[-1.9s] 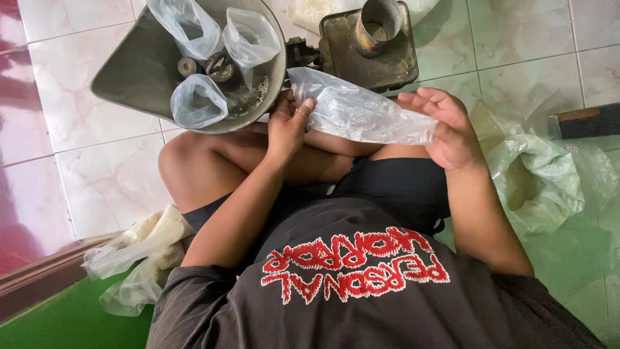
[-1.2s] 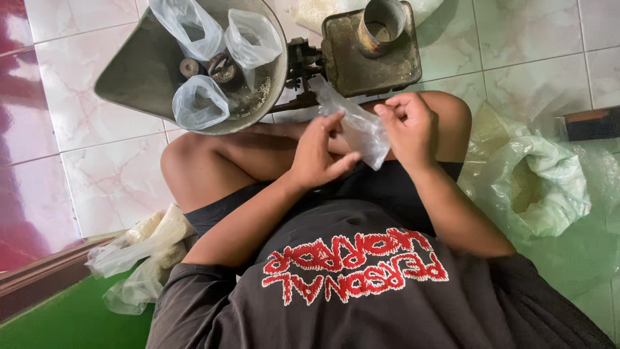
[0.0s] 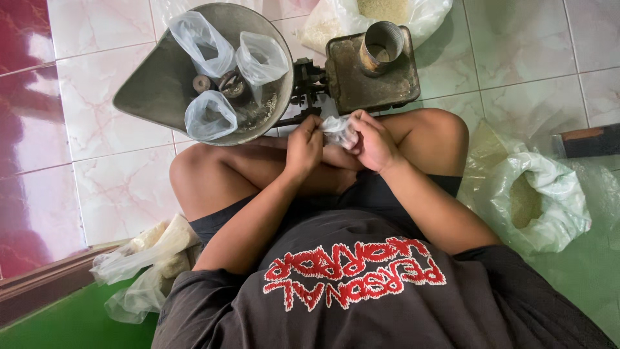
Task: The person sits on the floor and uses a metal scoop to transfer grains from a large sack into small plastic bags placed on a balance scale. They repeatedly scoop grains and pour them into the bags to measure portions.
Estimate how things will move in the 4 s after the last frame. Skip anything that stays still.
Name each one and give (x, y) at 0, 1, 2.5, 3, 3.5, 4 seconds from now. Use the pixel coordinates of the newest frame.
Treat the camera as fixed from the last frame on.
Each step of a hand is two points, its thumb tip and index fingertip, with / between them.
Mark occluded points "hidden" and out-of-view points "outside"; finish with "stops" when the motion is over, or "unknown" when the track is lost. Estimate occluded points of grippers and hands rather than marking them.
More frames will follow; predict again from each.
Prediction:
left hand: (316, 130)/(324, 126) (315, 114)/(320, 127) (319, 129)/(325, 117) (320, 128)/(325, 126) (335, 133)/(339, 125) (329, 127)/(334, 129)
right hand: (351, 118)/(353, 126) (356, 109)/(355, 130) (355, 129)/(347, 116) (350, 124)/(349, 122) (345, 125)/(354, 117) (365, 110)/(376, 103)

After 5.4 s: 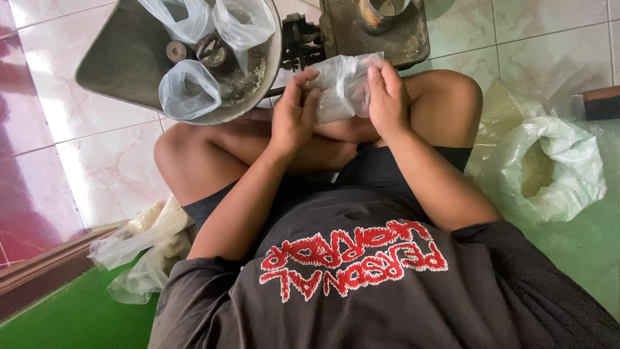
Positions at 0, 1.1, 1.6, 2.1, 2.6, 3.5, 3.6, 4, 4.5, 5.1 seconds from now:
small clear plastic bag: (341, 87) (340, 80) (333, 122) (331, 120) (331, 111) (335, 89) (336, 100) (336, 111) (335, 107) (338, 104)
left hand: (316, 92)/(314, 76) (321, 113)/(327, 80) (313, 120)/(330, 94) (331, 113)/(317, 116) (324, 102)/(312, 106) (322, 98)/(318, 95) (321, 102)/(307, 112) (323, 101)/(318, 97) (313, 102)/(321, 81) (307, 90)/(314, 80)
right hand: (372, 68)/(362, 67) (364, 74)/(370, 63) (332, 124)/(337, 83) (333, 122)/(334, 96) (341, 110)/(341, 88) (355, 83)/(360, 71) (357, 89)/(369, 52) (351, 86)/(357, 90) (348, 90)/(339, 88) (363, 77)/(350, 90)

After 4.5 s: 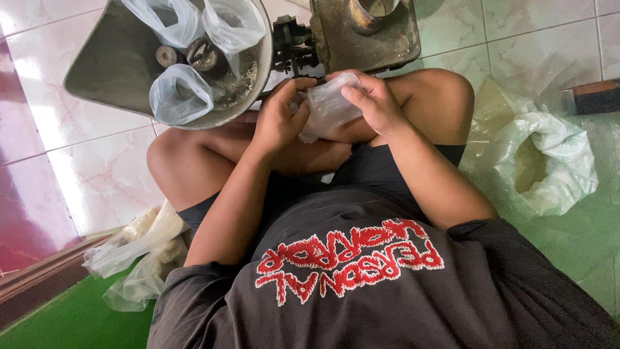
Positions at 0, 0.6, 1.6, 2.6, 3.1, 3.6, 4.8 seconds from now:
small clear plastic bag: (329, 107) (332, 104) (323, 127) (324, 105) (328, 110) (250, 90) (246, 56)
left hand: (307, 103)/(315, 82) (301, 91)/(307, 80) (337, 127)/(331, 100) (311, 115)/(319, 89) (314, 125)/(322, 107) (242, 108)/(240, 81) (198, 102)/(183, 85)
right hand: (342, 89)/(333, 88) (356, 77)/(344, 90) (326, 129)/(330, 127) (321, 110)/(322, 118) (342, 110)/(343, 116) (265, 130)/(273, 83) (278, 8)/(269, 19)

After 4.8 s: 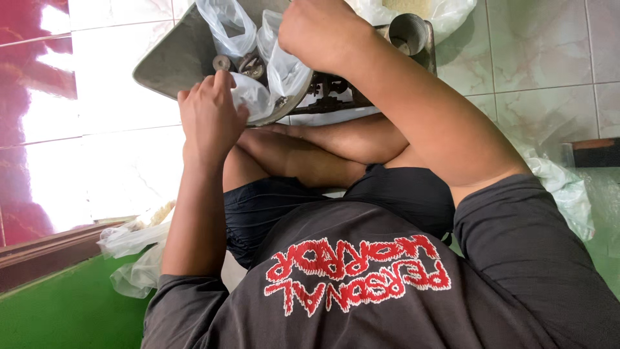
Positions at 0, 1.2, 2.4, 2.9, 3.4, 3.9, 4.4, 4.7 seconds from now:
small clear plastic bag: (289, 73) (276, 88) stops
white woven sack of grain: (564, 194) (564, 194) (564, 194) (523, 195) (528, 200) (524, 122) (517, 88) (513, 80)
left hand: (237, 107)/(228, 91) (199, 86)/(182, 63) (337, 173)/(327, 169) (339, 177)/(329, 171) (338, 180)/(338, 167) (338, 182)/(335, 169) stops
right hand: (323, 36)/(313, 45) (370, 114)/(362, 107) (522, 120)/(519, 90) (497, 141)/(490, 143) (523, 166)/(528, 153) (544, 79)/(553, 62) (523, 68)/(541, 58) (444, 87)/(435, 85)

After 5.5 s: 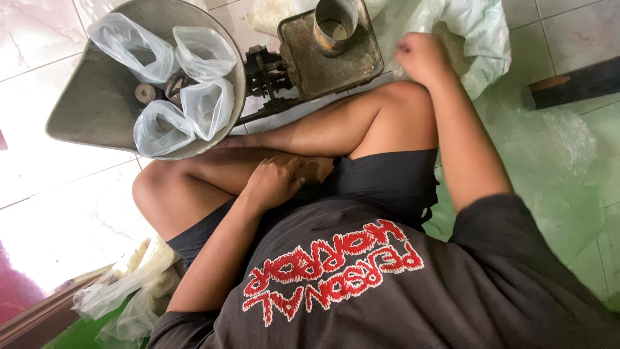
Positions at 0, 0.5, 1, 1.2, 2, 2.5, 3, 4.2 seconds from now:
crumpled clear plastic wrapper: (568, 141) (528, 66) (551, 105) (555, 120) hidden hidden hidden hidden
left hand: (302, 182)/(301, 163) (286, 182)/(284, 162) (295, 182)/(288, 166) (296, 184)/(291, 167) (295, 182)/(296, 162) (298, 184)/(301, 163) (294, 186)/(296, 164) (302, 181)/(298, 162)
right hand: (398, 51)/(401, 56) (553, 78)/(551, 86) (529, 112)/(531, 115) (537, 141)/(549, 152) (526, 91)/(544, 95) (473, 93)/(479, 100) (586, 102)/(584, 104) (415, 26)/(441, 7)

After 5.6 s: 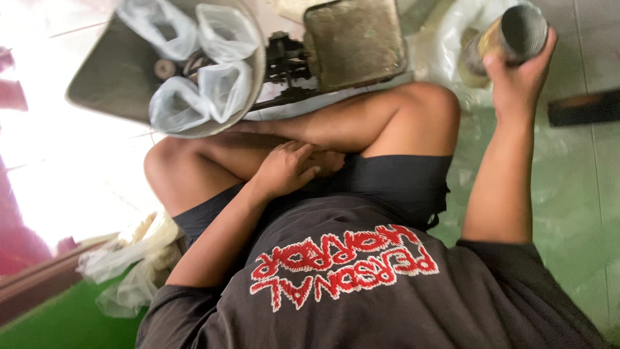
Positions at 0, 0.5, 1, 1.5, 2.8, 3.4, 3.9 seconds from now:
metal can scoop: (506, 44) (314, 114) (305, 39) outside outside outside (322, 11)
left hand: (316, 171)/(320, 149) (316, 162)/(271, 107) (264, 108)/(238, 71) (212, 33)/(224, 39) (218, 31)/(221, 43) (231, 9)/(241, 11) unknown
right hand: (490, 59)/(538, 25) (307, 152)/(313, 82) (324, 48)/(317, 15) (266, 11)/outside (259, 2)/outside outside (343, 15)/(342, 7)

